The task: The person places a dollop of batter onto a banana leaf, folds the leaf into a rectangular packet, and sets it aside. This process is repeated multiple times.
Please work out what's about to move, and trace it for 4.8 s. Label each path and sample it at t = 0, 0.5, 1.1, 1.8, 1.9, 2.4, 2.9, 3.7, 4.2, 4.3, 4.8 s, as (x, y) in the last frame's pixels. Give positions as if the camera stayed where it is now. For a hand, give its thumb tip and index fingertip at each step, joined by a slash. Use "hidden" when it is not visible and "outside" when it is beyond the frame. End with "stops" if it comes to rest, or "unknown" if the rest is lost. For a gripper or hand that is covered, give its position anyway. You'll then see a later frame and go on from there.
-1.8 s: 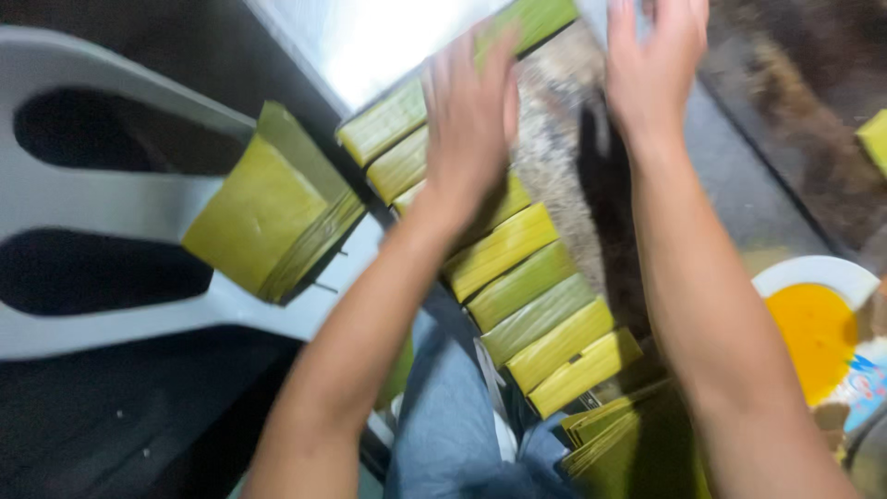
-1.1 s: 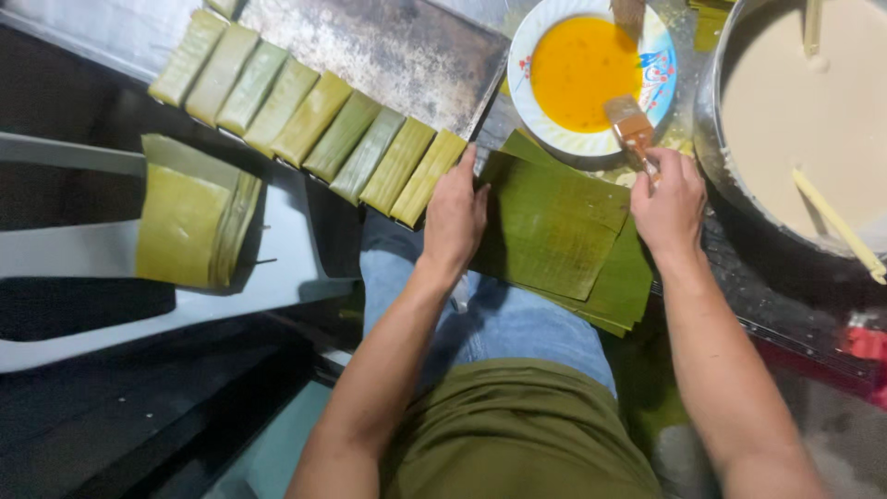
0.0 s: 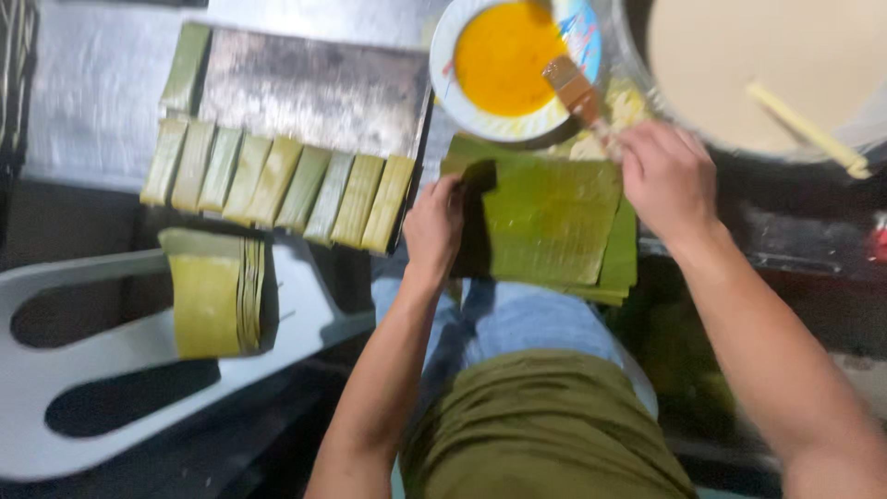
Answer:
wooden pastry brush: (583, 101) (566, 86) stops
pale yellow plastic spoon: (807, 129) (800, 39) (589, 210) (748, 93) (775, 90) stops
banana leaf wrapper: (538, 219) (557, 201) (549, 208) (539, 207) (542, 200) (519, 215) (539, 230) (509, 203) (511, 197) (511, 195) (526, 204)
left hand: (459, 189)/(458, 176) (481, 186)/(491, 160) (480, 174)/(473, 166) (479, 163)/(480, 155) (481, 158)/(484, 154) (464, 236)/(469, 224) (496, 237)/(487, 228) (545, 238)/(569, 208) (544, 240)/(575, 212) (544, 242)/(571, 215) (541, 220)/(549, 187)
right hand: (637, 150)/(631, 138) (794, 85)/(804, 88) (631, 222)/(639, 210) (762, 147)/(761, 126) (682, 154)/(671, 139) (575, 234)/(572, 228) (581, 231)/(579, 223) (578, 196)/(591, 191) (575, 176)/(578, 176) (572, 177)/(575, 172) (546, 233)/(561, 181)

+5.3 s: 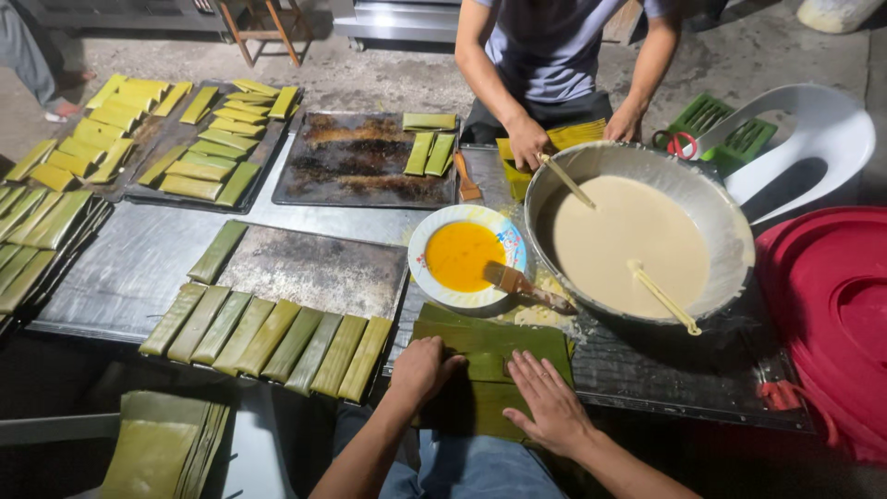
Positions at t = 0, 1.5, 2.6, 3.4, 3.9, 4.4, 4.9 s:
wooden pastry brush: (524, 287) (524, 287) (524, 287) hidden hidden (502, 258) (490, 314)
banana leaf wrapper: (482, 367) (478, 334) (478, 338) (241, 219) (242, 236) stops
banana leaf wrapper: (488, 402) (488, 402) (488, 402) (488, 402) (488, 402) (488, 402) (478, 341)
left hand: (461, 359)/(438, 350) (464, 348)/(460, 316) (430, 328)/(428, 330) (210, 239)/(204, 227) (398, 332)/(383, 306) (415, 335)/(391, 304) (415, 325)/(406, 308)
right hand: (506, 408)/(513, 359) (498, 377)/(502, 333) (484, 335)/(484, 323) unknown

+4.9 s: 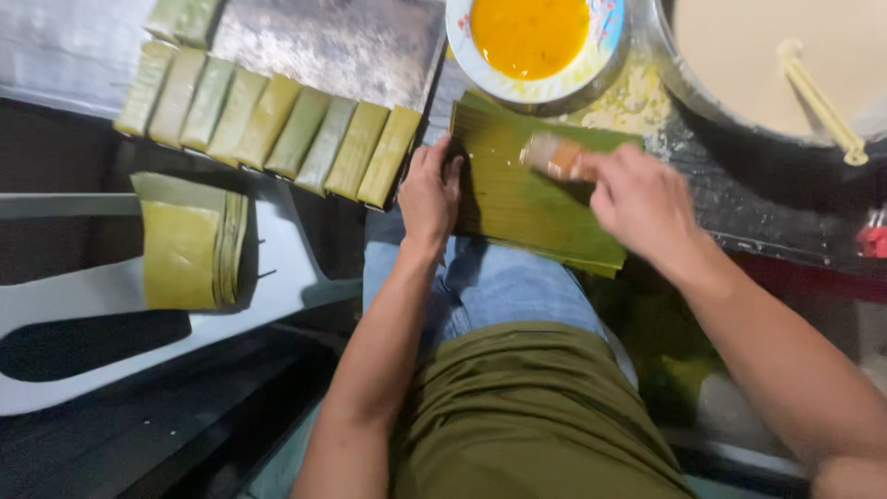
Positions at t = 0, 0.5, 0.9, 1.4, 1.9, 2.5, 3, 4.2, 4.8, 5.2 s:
wooden pastry brush: (568, 161) (549, 185) (606, 89) (603, 107) stops
pale yellow plastic spoon: (822, 104) (822, 104) (822, 104) (810, 87) (783, 66) (624, 201) hidden hidden (838, 137) (838, 137)
banana leaf wrapper: (541, 187) (550, 186) (547, 193) (568, 189) (570, 189) (565, 192) (553, 192) (549, 194) (540, 197) (527, 190)
left hand: (462, 166)/(451, 142) (469, 171)/(457, 146) (466, 170)/(456, 149) (483, 160)/(490, 146) (482, 154)/(479, 145) (486, 145)/(471, 139) (502, 134)/(505, 121) (506, 207)/(492, 199) (580, 235)/(605, 201) (562, 235)/(589, 213)
right hand: (603, 176)/(589, 155) (588, 219)/(577, 196) (624, 127)/(620, 100) (840, 119)/(837, 90) (815, 89)/(803, 100) (640, 215)/(644, 207) (825, 139)/(813, 120) (602, 208)/(605, 204) (609, 204)/(630, 186) (599, 184)/(600, 184)

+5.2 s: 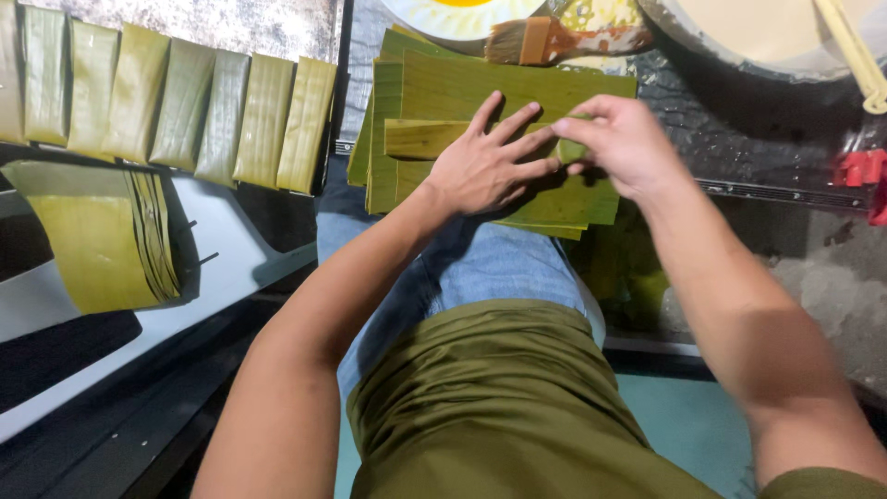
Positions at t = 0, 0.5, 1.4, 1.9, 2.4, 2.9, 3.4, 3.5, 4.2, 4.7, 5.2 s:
wooden pastry brush: (561, 42) (561, 42) (561, 42) (561, 42) (561, 42) hidden hidden hidden hidden (518, 57) (529, 57)
banana leaf wrapper: (485, 141) (471, 145) (502, 142) (513, 139) (462, 148) outside outside outside outside stops
banana leaf wrapper: (506, 86) (506, 86) (506, 86) (506, 86) (506, 86) (506, 86) (506, 86) (506, 86) (506, 86) (506, 86) (493, 164)
left hand: (526, 193)/(554, 164) (526, 159)/(520, 130) (458, 124)/(458, 105) (456, 161)/(487, 128) (466, 129)/(461, 125) outside outside outside (104, 16)/outside (393, 165)/(344, 116) (376, 149)/(347, 119)
right hand: (563, 128)/(565, 128) (554, 130)/(549, 112) (514, 194)/(520, 133) (514, 193)/(519, 135) (518, 150)/(498, 124) outside outside outside outside (565, 86)/(567, 44) (578, 82)/(575, 53)

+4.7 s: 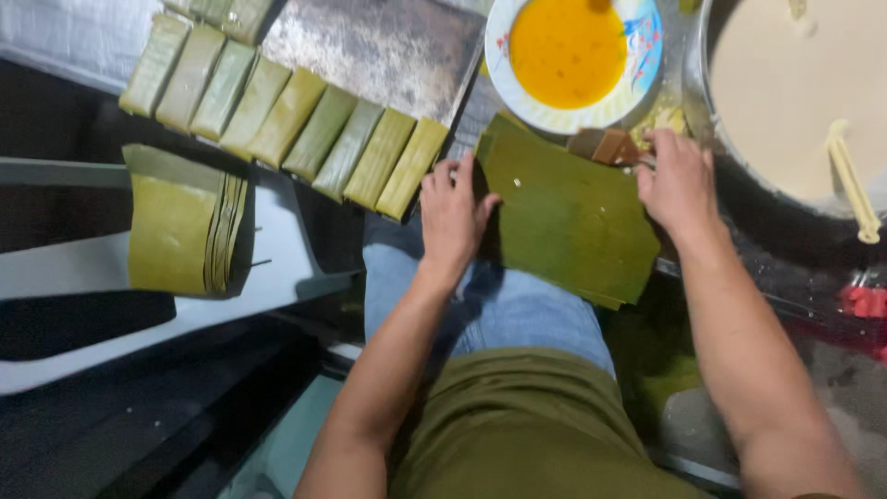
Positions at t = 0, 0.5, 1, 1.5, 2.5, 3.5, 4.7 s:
wooden pastry brush: (624, 150) (639, 149) (624, 215) (652, 121) (639, 104) stops
pale yellow plastic spoon: (851, 183) (851, 183) (851, 183) (851, 183) (820, 117) outside outside
banana leaf wrapper: (565, 219) (565, 225) (574, 213) (574, 213) (598, 219) (589, 243) (568, 204)
left hand: (492, 208)/(467, 162) (488, 193)/(472, 166) (494, 183)/(477, 179) (509, 187)/(491, 173) (532, 177)/(517, 175) (554, 161)/(542, 130) (538, 221)/(534, 211)
right hand: (638, 174)/(647, 144) (660, 176)/(662, 154) (634, 234)/(628, 216) (669, 160)/(672, 141) (839, 142)/(827, 148) (865, 232)/(874, 219) (635, 227)/(635, 218)

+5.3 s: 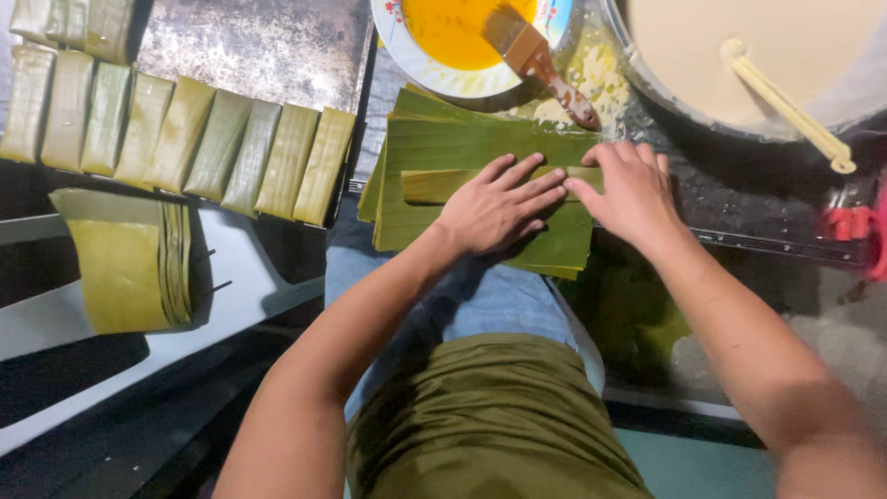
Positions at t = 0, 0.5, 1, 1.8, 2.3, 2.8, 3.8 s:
banana leaf wrapper: (499, 186) (486, 177) (485, 167) (496, 175) (424, 113) outside outside
left hand: (543, 221)/(566, 181) (535, 208)/(545, 170) (461, 180)/(428, 153) (471, 198)/(478, 172) (379, 135)/(380, 121) (130, 8)/outside (153, 42)/(127, 3)
right hand: (574, 182)/(593, 159) (555, 151)/(546, 164) (518, 226)/(528, 164) (515, 225)/(525, 162) (461, 100)/(452, 71) outside (161, 19)/outside

